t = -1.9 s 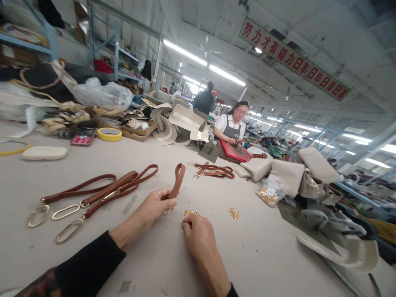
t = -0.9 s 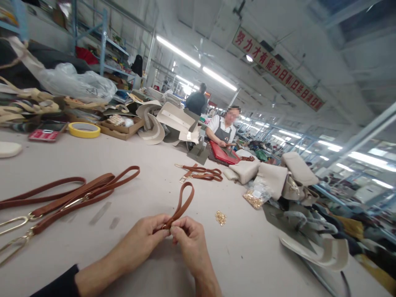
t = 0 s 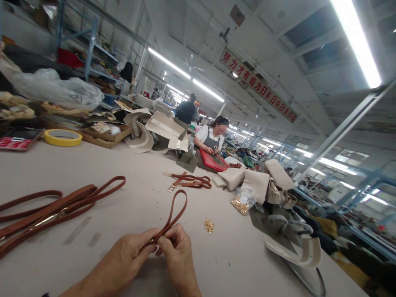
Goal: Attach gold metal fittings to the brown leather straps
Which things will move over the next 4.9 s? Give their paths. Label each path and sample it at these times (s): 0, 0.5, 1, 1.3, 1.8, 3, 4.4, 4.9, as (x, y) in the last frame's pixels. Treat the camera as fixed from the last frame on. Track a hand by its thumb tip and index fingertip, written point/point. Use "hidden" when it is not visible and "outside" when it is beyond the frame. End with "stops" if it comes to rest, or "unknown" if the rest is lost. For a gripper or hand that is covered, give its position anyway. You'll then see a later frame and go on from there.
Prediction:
brown leather loop strap with gold clasp: (167, 226) (164, 215) (164, 214) (167, 218) (170, 226) (168, 229) hidden outside
small gold rivet: (152, 241) (157, 225) hidden hidden hidden hidden hidden hidden
left hand: (161, 244)/(171, 241) (158, 231)/(163, 219) (157, 224)/(161, 220) (162, 236)/(161, 233) (158, 238)/(158, 240) (167, 241)/(165, 248) (106, 232)/(112, 228) unknown
right hand: (161, 239)/(163, 241) (181, 230)/(183, 226) (214, 231)/(212, 228) (213, 231)/(209, 228) (184, 239)/(184, 243) (164, 240)/(171, 239) unknown

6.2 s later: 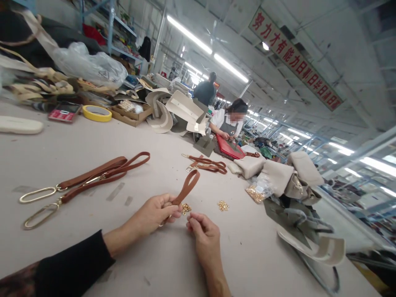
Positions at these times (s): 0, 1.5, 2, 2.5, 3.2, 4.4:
brown leather loop strap with gold clasp: (181, 195) (193, 210) (191, 203) (180, 193) (189, 202) (193, 198)
small gold rivet: (189, 218) (185, 220) (185, 211) hidden hidden hidden
left hand: (184, 208)/(183, 207) (190, 223)/(198, 221) (187, 211)/(192, 208) (180, 199)/(182, 202) (185, 213)/(183, 213) (179, 212)/(181, 211)
right hand: (192, 220)/(188, 217) (189, 224)/(192, 225) (198, 214)/(199, 217) (226, 213)/(222, 208) (214, 210)/(215, 211) (191, 230)/(187, 225)

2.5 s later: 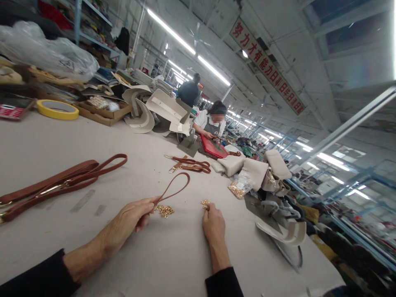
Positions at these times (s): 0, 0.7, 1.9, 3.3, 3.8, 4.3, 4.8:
brown leather loop strap with gold clasp: (162, 196) (170, 205) (168, 201) (176, 209) (175, 212) (174, 213) (173, 210)
left hand: (159, 202)/(162, 205) (164, 216)/(163, 216) (159, 216)/(161, 214) (163, 225)/(170, 225) (162, 227)/(172, 227) (169, 229)/(168, 233) (171, 227)/(164, 232)
right hand: (209, 212)/(205, 207) (196, 210)/(197, 210) (173, 233)/(168, 229) (173, 225)/(172, 233) (172, 225)/(170, 231) (170, 225)/(175, 222) (167, 227)/(173, 226)

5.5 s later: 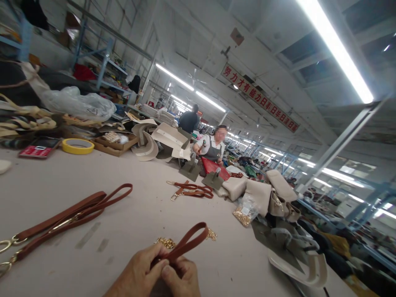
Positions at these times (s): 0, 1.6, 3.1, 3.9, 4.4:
brown leather loop strap with gold clasp: (179, 248) (207, 245) hidden hidden hidden
brown leather loop strap with gold clasp: (98, 207) (98, 207) (105, 203) (153, 205) (167, 228)
left hand: (168, 261)/(171, 267) (174, 268)/(173, 255) (86, 225)/(80, 222) (151, 217)/(150, 222) (167, 234)/(169, 234)
right hand: (164, 269)/(156, 260) (202, 249)/(194, 250) outside (164, 268)/(163, 250) (177, 255)/(172, 252)

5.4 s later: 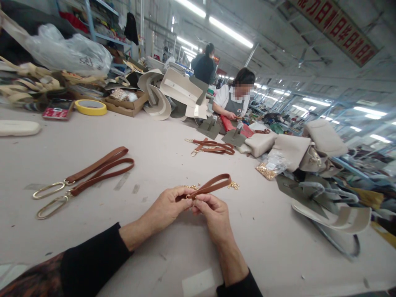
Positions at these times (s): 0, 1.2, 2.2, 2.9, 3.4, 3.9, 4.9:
brown leather loop strap with gold clasp: (203, 190) (194, 177) (193, 181) (191, 183) (194, 184) (196, 184) (196, 191)
small gold rivet: (189, 196) (186, 185) hidden hidden hidden hidden hidden
left hand: (196, 201)/(202, 195) (191, 188)/(190, 185) (190, 192)/(189, 193) (184, 192)/(186, 195) (190, 197)/(195, 196) (191, 198)/(198, 194) (191, 200)/(200, 196)
right hand: (197, 200)/(196, 199) (220, 188)/(221, 182) (231, 181)/(227, 176) (201, 195)/(198, 194) (196, 196)/(193, 198) (196, 194)/(198, 193) (189, 201)/(185, 192)

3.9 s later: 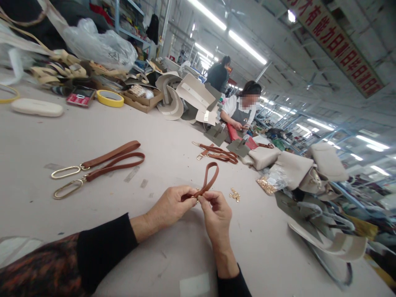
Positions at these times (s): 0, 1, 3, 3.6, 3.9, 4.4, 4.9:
brown leather loop strap with gold clasp: (104, 158) (104, 158) (135, 136) (189, 177) (193, 181) (202, 188) (201, 189)
left hand: (197, 200)/(204, 198) (198, 203)/(206, 200) (133, 146)/(135, 154) (190, 187)/(193, 183) (196, 190)/(198, 188) (201, 200)/(205, 199) (199, 200)/(208, 197)
right hand: (202, 197)/(204, 196) (196, 203)/(192, 194) outside (198, 202)/(194, 206) (202, 200)/(199, 205) (199, 200)/(197, 198) (201, 201)/(198, 200)

